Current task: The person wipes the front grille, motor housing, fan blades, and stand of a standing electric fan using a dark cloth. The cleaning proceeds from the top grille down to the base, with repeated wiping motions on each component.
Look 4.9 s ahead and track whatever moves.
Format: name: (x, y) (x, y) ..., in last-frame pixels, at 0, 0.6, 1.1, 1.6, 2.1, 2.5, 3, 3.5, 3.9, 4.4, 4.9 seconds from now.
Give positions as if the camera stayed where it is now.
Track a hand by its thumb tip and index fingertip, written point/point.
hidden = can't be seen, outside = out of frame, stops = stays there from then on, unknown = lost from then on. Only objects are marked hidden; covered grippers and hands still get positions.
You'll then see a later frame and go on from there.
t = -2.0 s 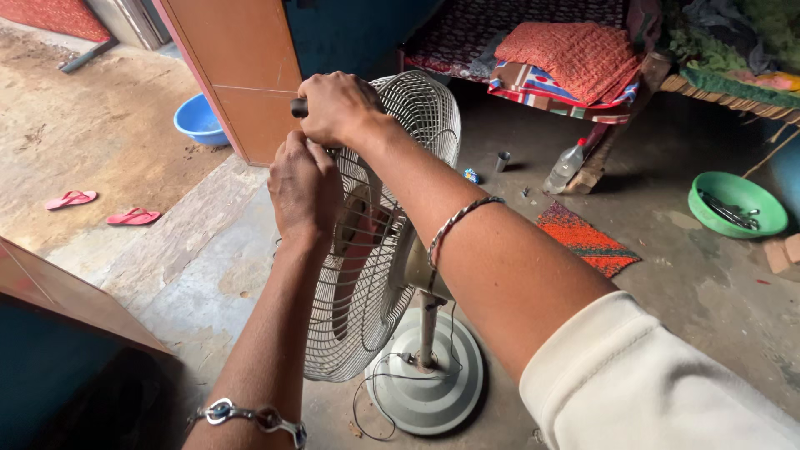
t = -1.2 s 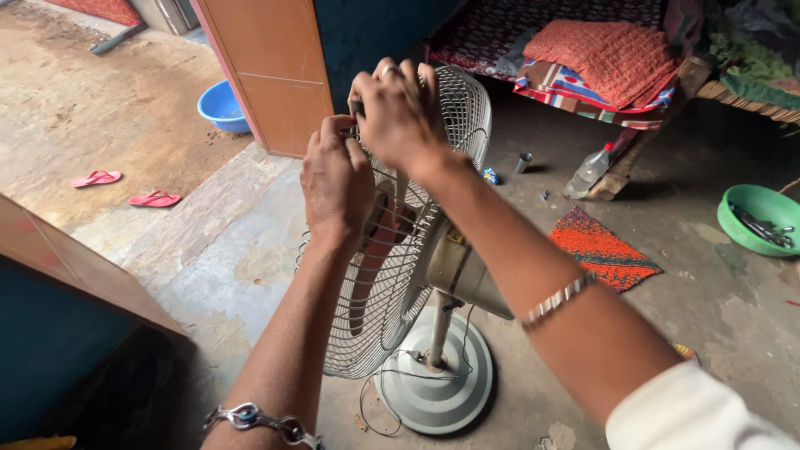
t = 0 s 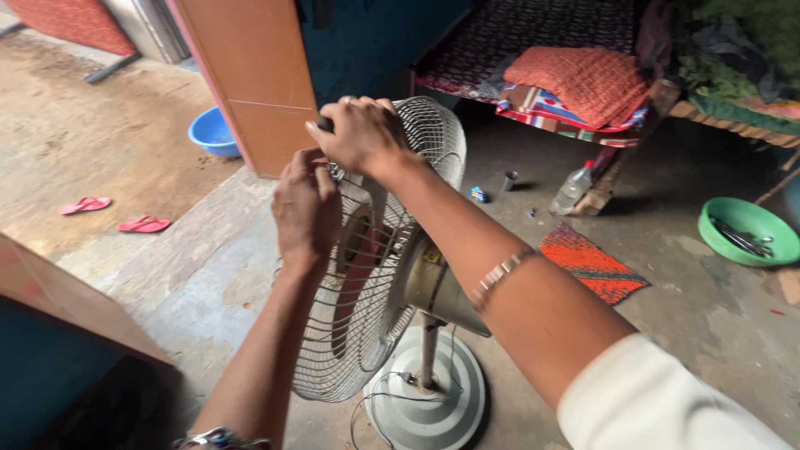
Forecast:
dark cloth: (325, 122) (356, 127) (313, 160) (335, 137) (341, 128) (362, 130) (354, 152) (361, 148) (362, 146) (323, 220) (347, 168)
left hand: (318, 166)/(320, 155) (332, 140)/(331, 134) (315, 172)/(288, 146) (329, 149)/(323, 111) (334, 97)/(343, 98) (369, 125)/(375, 115) (350, 103)/(373, 124) (357, 106)/(373, 126) (367, 111)/(372, 130) (339, 191)/(343, 198) (356, 155)/(359, 153)
right hand: (303, 127)/(323, 133) (393, 85)/(354, 92) (343, 103)/(353, 115) (355, 113)/(363, 120) (376, 123)/(376, 130) (370, 120)/(385, 122) (341, 118)/(359, 122) (351, 107)/(371, 119) (377, 103)/(377, 114) (377, 115)/(377, 128) (378, 114)/(386, 128)

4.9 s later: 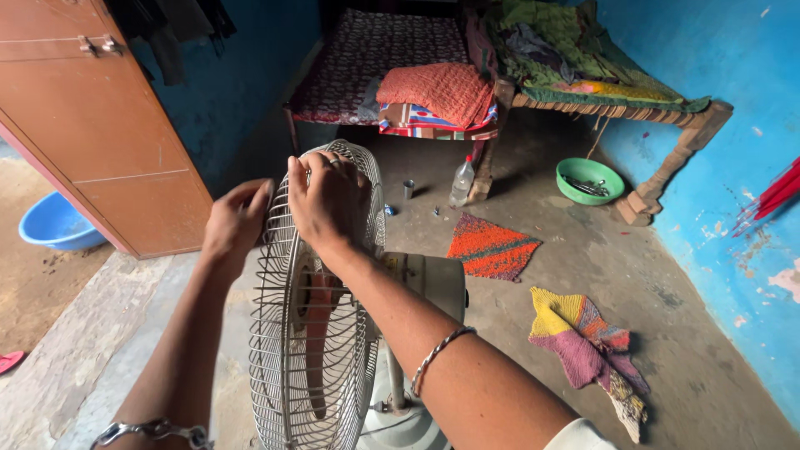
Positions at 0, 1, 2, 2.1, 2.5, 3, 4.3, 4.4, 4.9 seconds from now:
dark cloth: (264, 219) (276, 206) (319, 168) (345, 176) (375, 214) (413, 262) (409, 247) (406, 248) (429, 309)
standing electric fan: (352, 297) (360, 295) (374, 313) (374, 313) (396, 299) (383, 290) (404, 292) (409, 289) (413, 286)
left hand: (270, 203)/(271, 200) (281, 178)/(282, 194) (297, 126)/(310, 138) (332, 132)/(355, 141) (338, 170)/(317, 163) (418, 255)/(403, 228) (421, 268)/(408, 264) (426, 257)/(413, 255) (433, 267)/(424, 239)
right hand: (295, 157)/(305, 169) (314, 156)/(311, 162) (320, 184)/(342, 153) (350, 170)/(353, 152) (373, 220)/(379, 210) (380, 296)/(391, 259) (435, 239)/(436, 236) (426, 232)/(427, 233) (432, 302)/(440, 265)

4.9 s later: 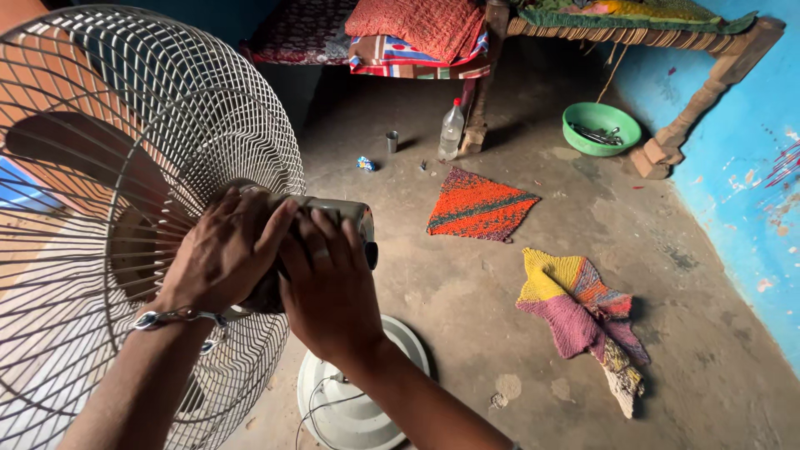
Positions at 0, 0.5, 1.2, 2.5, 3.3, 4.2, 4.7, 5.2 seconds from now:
dark cloth: (269, 285) (287, 181) (308, 210) (208, 330) (222, 247) (249, 183) (237, 250) (234, 194)
standing electric fan: (231, 252) (229, 251) (226, 266) (201, 274) (174, 293) (214, 281) (214, 309) (228, 296)
left hand: (283, 224)/(278, 185) (279, 232)/(292, 198) (289, 229)/(280, 191) (285, 216)/(289, 192) (191, 169)/(171, 67) (216, 144)/(163, 28) (210, 174)/(183, 92) (203, 149)/(173, 99)
right hand: (282, 275)/(285, 221) (283, 172)/(299, 167) (312, 196)/(308, 217) (228, 317)/(197, 272) (251, 237)/(241, 216) (247, 183)/(250, 149) (247, 282)/(228, 249) (242, 213)/(257, 185)

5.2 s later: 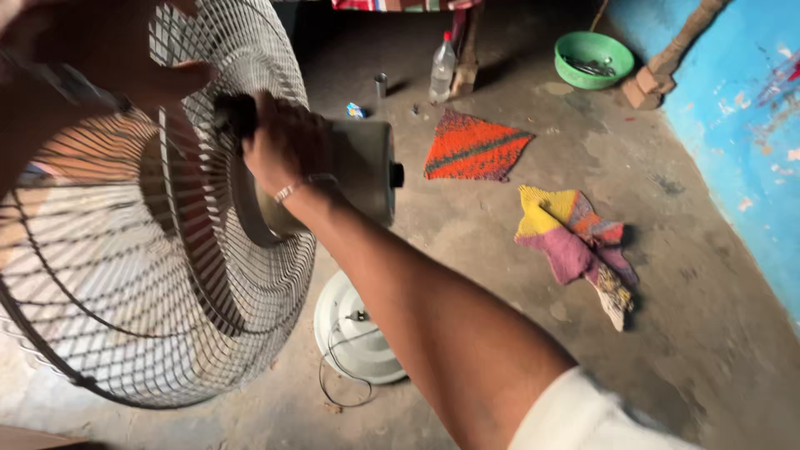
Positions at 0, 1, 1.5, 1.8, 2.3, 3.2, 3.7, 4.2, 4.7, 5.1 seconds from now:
dark cloth: (235, 116) (234, 200) (237, 157) (251, 210) (252, 162) (274, 162) (341, 133) (345, 156) (320, 124) (452, 100)
standing electric fan: (256, 188) (237, 187) (241, 186) (240, 184) (253, 181) (250, 195) (247, 176) (254, 177) (245, 176) (250, 172)
left hand: (203, 63)/(167, 8) (202, 144)/(172, 46) (208, 122)/(197, 72) (208, 129)/(206, 73) (225, 125)/(210, 82) (249, 125)/(239, 102) (324, 125)/(304, 120) (309, 111)/(307, 112) (314, 122)/(320, 103) (319, 107)/(324, 130)
right hand: (245, 137)/(257, 106) (262, 214)/(243, 192) (246, 194)/(239, 153) (269, 219)/(251, 212) (263, 164)/(253, 140) (303, 161)/(277, 137) (360, 118)/(364, 116) (348, 160)/(345, 140) (357, 121)/(339, 126) (523, 23)/(493, 42)

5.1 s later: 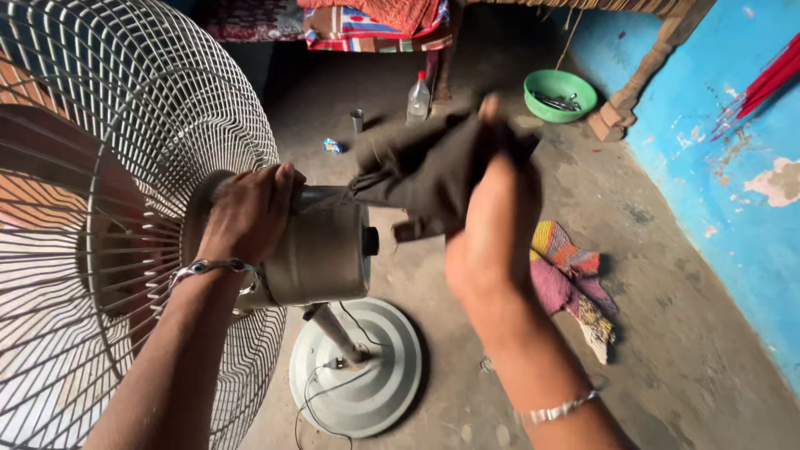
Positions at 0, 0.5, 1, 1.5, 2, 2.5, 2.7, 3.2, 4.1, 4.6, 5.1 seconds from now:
dark cloth: (431, 172) (408, 197) (343, 127) (345, 184) (282, 139) (295, 166) (295, 167) (327, 241) (352, 225) (353, 230) (384, 297)
standing electric fan: (212, 244) (207, 259) (207, 259) (209, 247) (206, 259) (212, 241) (210, 234) (228, 231) (238, 242) (238, 241) (247, 236)
left hand: (289, 169)/(297, 189) (301, 208)/(287, 245) (291, 7)/(280, 54) (275, 183)/(269, 166) (284, 187)/(289, 177) (282, 180)/(280, 177) (282, 173)/(281, 176) (292, 201)/(289, 176) (312, 188)/(309, 187) (317, 193)/(315, 189) (320, 183)/(319, 184)
right hand: (504, 94)/(473, 112) (465, 141)/(428, 153) (408, 89)/(381, 92) (286, 211)/(293, 186) (252, 153)/(291, 125) (301, 167)/(310, 159) (295, 173)/(303, 173) (332, 260)/(327, 213) (358, 214)/(365, 200) (354, 235)/(368, 201) (384, 267)/(388, 266)

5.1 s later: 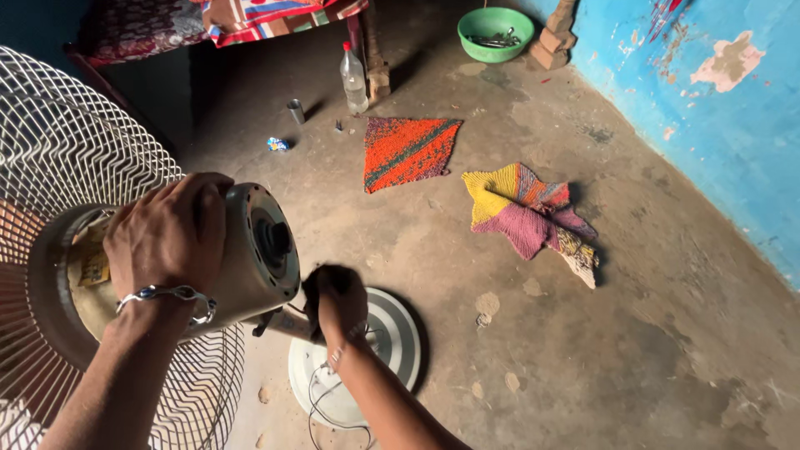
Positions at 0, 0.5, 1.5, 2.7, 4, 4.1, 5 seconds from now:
dark cloth: (325, 294) (267, 249) (280, 211) (283, 193) (295, 265) (274, 291) (150, 195)
standing electric fan: (112, 278) (110, 272) (115, 270) (102, 291) (71, 288) (71, 282) (98, 295)
left hand: (207, 193)/(213, 193) (244, 191)/(237, 186) (197, 162)/(195, 155) (163, 240)/(132, 202) (152, 215)/(150, 194) (149, 213)/(147, 202) (113, 177)/(133, 193)
right hand: (318, 263)/(324, 260) (285, 230)/(275, 217) (297, 179)/(288, 168) (190, 177)/(215, 180) (301, 246)/(292, 230) (284, 255)/(267, 231) (143, 239)/(147, 207)

